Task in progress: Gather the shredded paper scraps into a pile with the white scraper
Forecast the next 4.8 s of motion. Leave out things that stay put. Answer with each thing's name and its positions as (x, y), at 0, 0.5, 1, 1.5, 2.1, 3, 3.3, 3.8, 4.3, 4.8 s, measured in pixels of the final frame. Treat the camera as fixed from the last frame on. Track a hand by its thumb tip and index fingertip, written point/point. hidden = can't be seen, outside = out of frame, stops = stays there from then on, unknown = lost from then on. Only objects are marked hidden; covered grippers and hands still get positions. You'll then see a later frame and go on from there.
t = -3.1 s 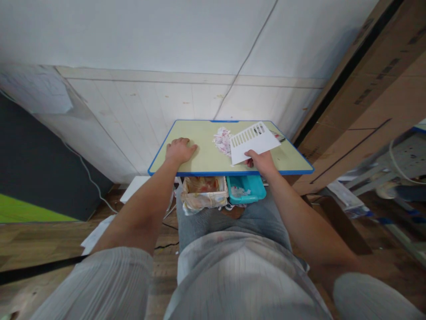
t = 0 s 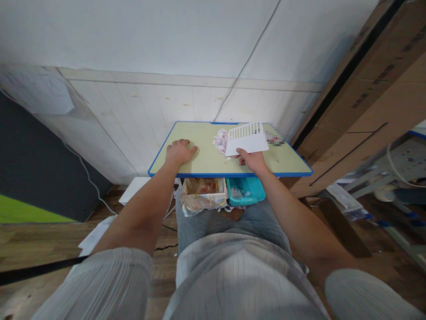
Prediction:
white slotted plastic scraper: (246, 140) (245, 140) (247, 140) (242, 142) (238, 144) (235, 148) (243, 144) (234, 147) (234, 147) (243, 142)
right hand: (233, 148)/(238, 151) (234, 149)/(237, 153) (235, 149)/(238, 153) (233, 153)/(237, 156) (227, 158)/(233, 160) (227, 161)/(232, 160) (234, 152)/(237, 153) (226, 161)/(230, 158) (228, 159)/(232, 158) (234, 154)/(238, 155)

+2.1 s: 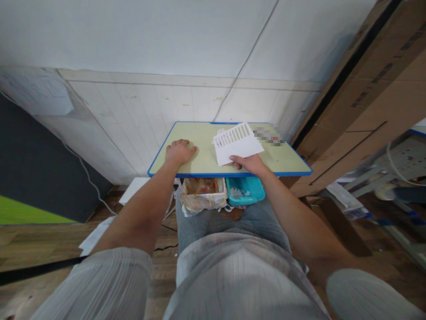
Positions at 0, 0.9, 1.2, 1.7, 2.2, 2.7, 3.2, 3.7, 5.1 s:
right hand: (226, 158)/(233, 160) (227, 161)/(231, 160) (234, 151)/(237, 153) (225, 160)/(229, 158) (227, 159)/(231, 158) (233, 154)/(237, 155) (240, 148)/(240, 152) (231, 159)/(234, 161) (244, 154)/(246, 155)

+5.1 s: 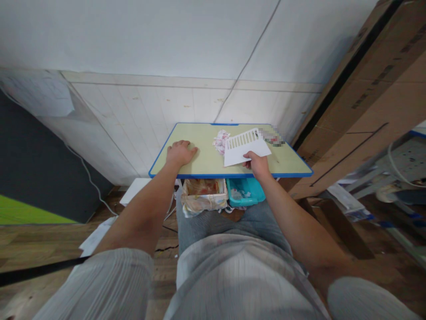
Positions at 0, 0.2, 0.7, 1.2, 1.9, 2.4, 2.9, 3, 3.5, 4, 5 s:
white slotted plastic scraper: (246, 148) (248, 147) (241, 149) (240, 150) (237, 150) (254, 141) (254, 143) (254, 143) (258, 143) (264, 144) (263, 165)
small white paper scrap: hidden hidden hidden hidden hidden hidden hidden hidden hidden (236, 165) (234, 178)
left hand: (196, 148)/(190, 144) (196, 148)/(190, 144) (195, 148)/(189, 144) (195, 148)/(189, 144) (196, 148)/(190, 144) (196, 148)/(190, 144) (196, 148)/(190, 144) (196, 148)/(190, 144) (195, 148)/(189, 144) (194, 137)/(192, 137) (194, 145)/(193, 145)
right hand: (244, 155)/(247, 156) (246, 153)/(249, 154) (242, 157)/(244, 159) (240, 157)/(241, 159) (237, 159)/(240, 160) (251, 149)/(252, 147) (249, 151)/(252, 150) (249, 151)/(252, 151) (253, 150)/(255, 149) (260, 152)/(263, 154) (259, 169)/(258, 178)

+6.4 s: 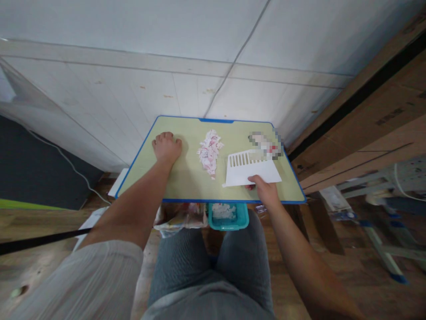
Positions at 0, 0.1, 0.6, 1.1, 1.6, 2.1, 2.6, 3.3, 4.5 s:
white slotted plastic scraper: (252, 169) (253, 173) (255, 177) (256, 174) (255, 177) (254, 177) (247, 176) (237, 175) (230, 174)
small white paper scrap: (224, 185) (224, 186) (228, 198) (229, 197) (229, 200) hidden hidden hidden hidden
right hand: (248, 177)/(250, 185) (249, 180)/(251, 190) (253, 185)/(256, 191) stops

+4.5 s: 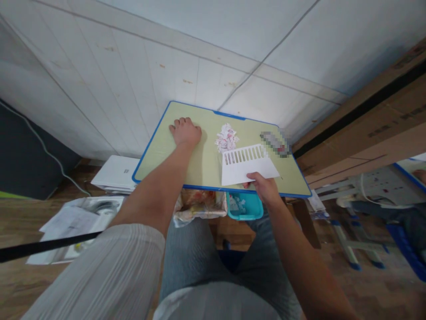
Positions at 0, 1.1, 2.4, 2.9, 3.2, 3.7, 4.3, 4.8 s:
white slotted plastic scraper: (248, 165) (266, 156) (294, 176) (274, 171) (252, 161) (246, 161) (262, 164) (271, 169)
small pink paper scrap: hidden (230, 169) (251, 173) (234, 177) (222, 177) stops
left hand: (195, 127)/(190, 122) (193, 124)/(186, 119) (208, 121)/(197, 117) (212, 118)/(197, 119) (211, 117)/(197, 119) (206, 122)/(199, 117) (204, 123)/(199, 116) (209, 120)/(198, 118)
right hand: (245, 174)/(249, 179) (256, 162)/(256, 164) (277, 179)/(279, 181) (258, 179)/(257, 187) (240, 172)/(242, 185) (237, 173)/(238, 183) (252, 175)/(255, 185) (262, 178)/(266, 184)

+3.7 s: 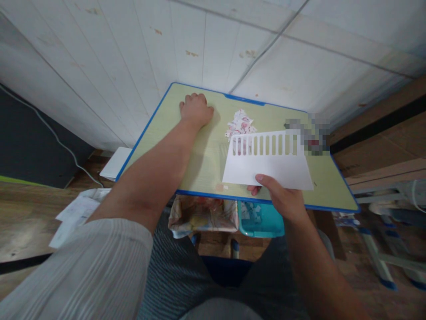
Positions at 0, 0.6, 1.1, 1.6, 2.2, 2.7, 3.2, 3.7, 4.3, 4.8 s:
white slotted plastic scraper: (268, 160) (290, 165) (303, 172) (300, 174) (300, 173) (294, 163) (279, 168) (307, 120) (284, 132) (284, 129)
right hand: (255, 176)/(255, 190) (274, 178)/(278, 192) (288, 183)/(293, 191) (288, 184)/(293, 192) (287, 184)/(293, 193) (276, 175)/(277, 189) (266, 182)/(270, 194) (283, 140)/(286, 153) (268, 150)/(274, 161) (266, 151)/(271, 163)

